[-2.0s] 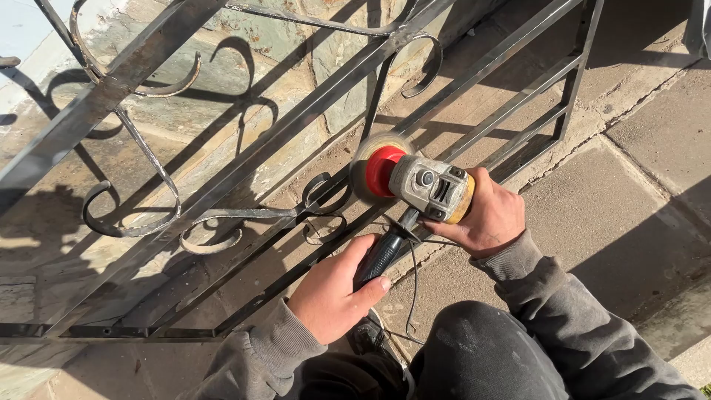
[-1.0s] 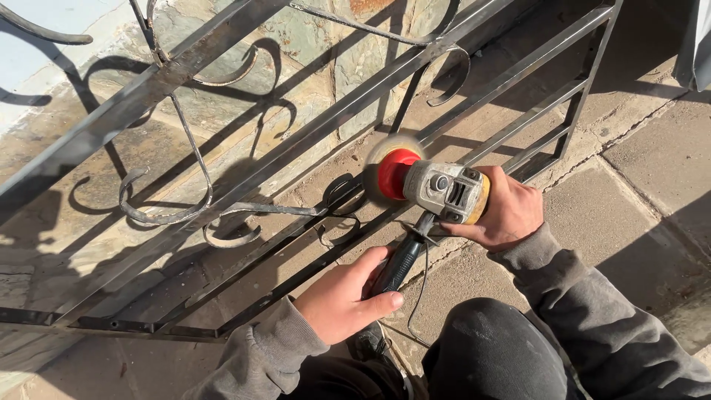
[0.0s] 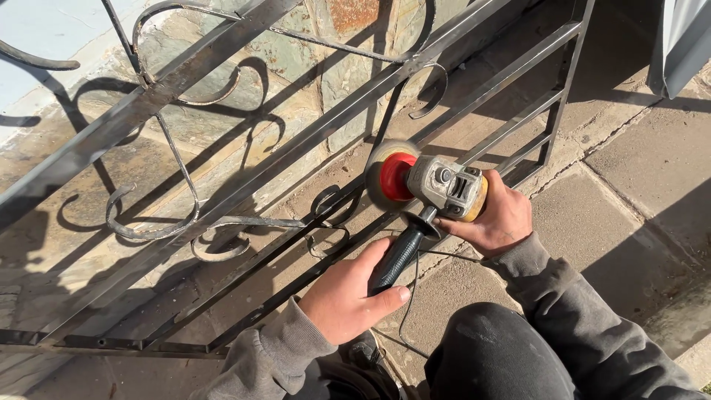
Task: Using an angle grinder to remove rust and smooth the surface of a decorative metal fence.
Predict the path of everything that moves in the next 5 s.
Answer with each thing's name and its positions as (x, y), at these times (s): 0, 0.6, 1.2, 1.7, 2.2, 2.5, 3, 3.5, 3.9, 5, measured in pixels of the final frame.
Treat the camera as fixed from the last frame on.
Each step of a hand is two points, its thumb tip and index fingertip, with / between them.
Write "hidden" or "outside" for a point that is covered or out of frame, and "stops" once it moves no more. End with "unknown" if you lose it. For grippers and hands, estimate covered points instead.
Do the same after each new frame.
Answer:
yellow and grey angle grinder with red wire brush: (447, 188) (436, 173) (405, 256) (421, 208) (405, 205) (369, 267) (379, 269) (378, 268) (350, 283) (292, 275)
left hand: (407, 293)/(396, 245) (387, 271)/(377, 233) (361, 371)/(353, 312) (350, 342)/(344, 305) (334, 347)/(332, 303) (339, 377)/(343, 349) (355, 390)/(351, 350) (369, 370)/(359, 340) outside/(328, 365) (296, 323)/(295, 321)
right hand: (439, 223)/(473, 177) (425, 210)/(462, 159) (399, 282)/(420, 233) (412, 234)/(441, 194) (396, 233)/(426, 191) (373, 290)/(381, 240) (385, 290)/(394, 244) (392, 285)/(393, 237) (368, 303)/(369, 256) (293, 300)/(296, 251)

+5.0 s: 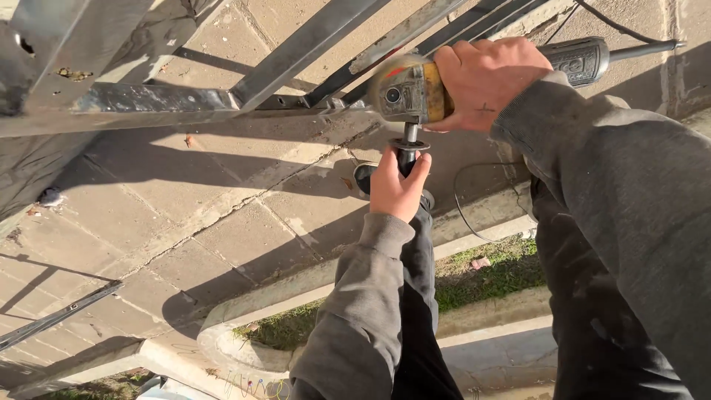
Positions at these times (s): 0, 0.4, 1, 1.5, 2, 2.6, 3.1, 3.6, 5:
yellow and grey angle grinder with red wire brush: (428, 91) (422, 103) (376, 114) (374, 110) (373, 111) (382, 114) (393, 131) (388, 158) (372, 111)
left hand: (427, 157)/(414, 152) (420, 156)/(407, 155) (389, 167)/(382, 171) (384, 166)/(377, 167) (385, 166)/(379, 170) (394, 171)/(386, 173) (400, 185)/(390, 185) (400, 204)/(393, 201) (382, 169)/(371, 171)
right hand: (431, 128)/(447, 54) (424, 143)/(452, 72) (396, 147)/(393, 75) (393, 142)/(393, 71) (390, 143)/(393, 74) (396, 151)/(401, 80) (402, 165)/(417, 97) (395, 191)/(416, 130) (383, 149)/(400, 77)

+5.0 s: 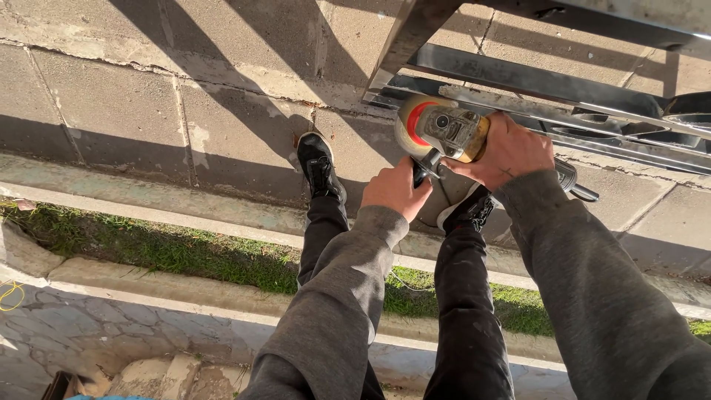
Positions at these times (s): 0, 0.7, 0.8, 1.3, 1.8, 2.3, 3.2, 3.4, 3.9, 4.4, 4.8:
yellow and grey angle grinder with red wire brush: (458, 132) (457, 130) (456, 130) (448, 140) (460, 131) (458, 131) (427, 167) (433, 152) (436, 158) (440, 148) (445, 157)
left hand: (429, 180)/(410, 172) (429, 178)/(411, 167) (430, 178)/(410, 168) (418, 184)/(399, 176) (429, 180)/(410, 170) (425, 180)/(404, 170) (390, 200)/(377, 186) (394, 186)/(379, 171) (393, 186)/(378, 166) (397, 176)/(379, 160) (405, 185)/(393, 170)
right hand: (444, 166)/(492, 126) (444, 163)/(491, 122) (444, 165)/(491, 124) (433, 171)/(481, 137) (445, 164)/(495, 124) (441, 164)/(489, 129) (411, 193)/(450, 176) (416, 177)/(457, 163) (422, 182)/(459, 173) (428, 174)/(467, 165) (433, 178)/(467, 171)

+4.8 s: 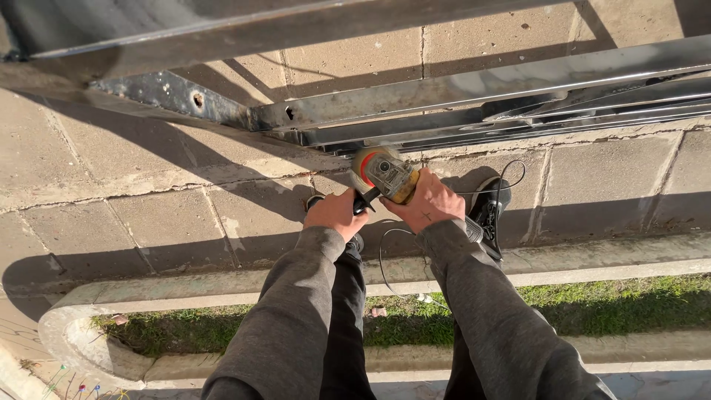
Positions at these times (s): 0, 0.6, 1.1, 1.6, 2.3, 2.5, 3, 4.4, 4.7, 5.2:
yellow and grey angle grinder with red wire brush: (393, 179) (393, 168) (403, 164) (381, 180) (383, 170) (384, 167) (392, 174) (383, 176) (382, 183) (399, 174)
left hand: (367, 214)/(357, 204) (360, 200)/(351, 183) (354, 207)/(341, 191) (350, 227)/(354, 209) (355, 205)/(355, 188) (352, 208)/(352, 193) (361, 213)/(355, 197) (362, 220)/(352, 205) (364, 226)/(355, 213) (374, 212)/(362, 202)
right hand: (381, 202)/(421, 183) (382, 192)/(428, 161) (400, 184)/(439, 166) (383, 203)/(419, 170) (382, 195)/(420, 170) (386, 190)/(424, 165) (392, 197)/(432, 169) (386, 201)/(423, 170) (384, 212)/(417, 173) (394, 201)/(432, 170)

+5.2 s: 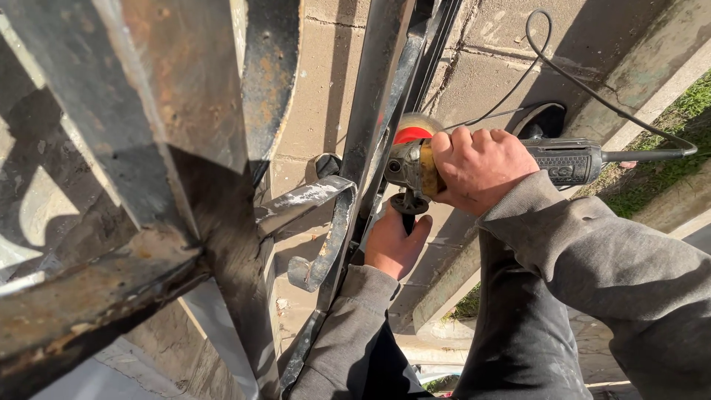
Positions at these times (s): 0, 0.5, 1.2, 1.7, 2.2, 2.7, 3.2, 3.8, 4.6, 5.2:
yellow and grey angle grinder with red wire brush: (421, 168) (409, 175) (428, 161) (427, 167) (416, 180) (421, 167) (417, 140) (457, 101) (449, 126) (438, 179)
left hand: (428, 222)/(415, 212) (419, 220)/(403, 215) (431, 217)/(413, 207) (436, 218)/(414, 201) (428, 223)/(413, 211) (430, 223)/(415, 209) (410, 214)/(390, 196) (424, 175)/(407, 157) (427, 196)/(409, 183) (428, 248)/(411, 242)
right hand: (435, 204)/(447, 140) (421, 203)/(434, 147) (434, 193)/(457, 132) (437, 197)/(459, 135) (430, 212)/(441, 152) (431, 198)/(449, 133) (426, 176)/(452, 114) (462, 132)/(498, 82) (459, 152)/(482, 101) (450, 205)/(466, 158)

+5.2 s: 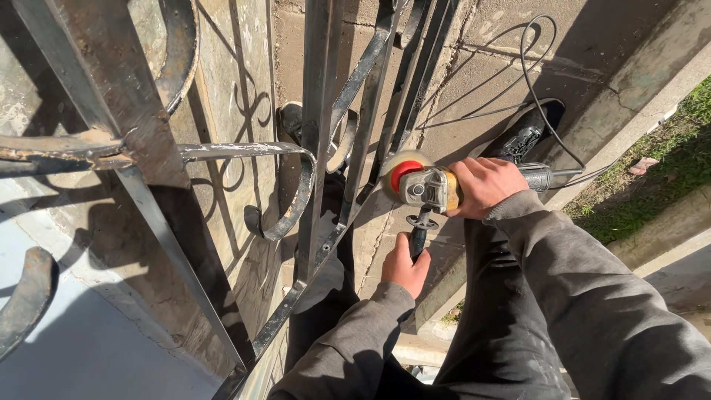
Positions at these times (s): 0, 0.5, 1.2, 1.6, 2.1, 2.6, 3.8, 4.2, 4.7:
yellow and grey angle grinder with red wire brush: (435, 189) (446, 159) (437, 156) (434, 155) (431, 152) (443, 150) (407, 182) (411, 183) (413, 183)
left hand: (428, 252)/(413, 246) (429, 230)/(412, 224) (420, 225)/(403, 222) (424, 226)/(408, 222) (419, 220)/(406, 218) (419, 215)/(405, 211) (416, 232)/(408, 223) (419, 231)/(416, 220) (419, 232)/(417, 224)
right hand: (445, 213)/(458, 170) (447, 187)/(470, 146) (435, 187)/(459, 143) (436, 185)/(458, 138) (433, 183)/(458, 141) (437, 180)/(467, 140) (420, 205)/(428, 152) (420, 209)/(427, 155) (422, 210)/(437, 155)

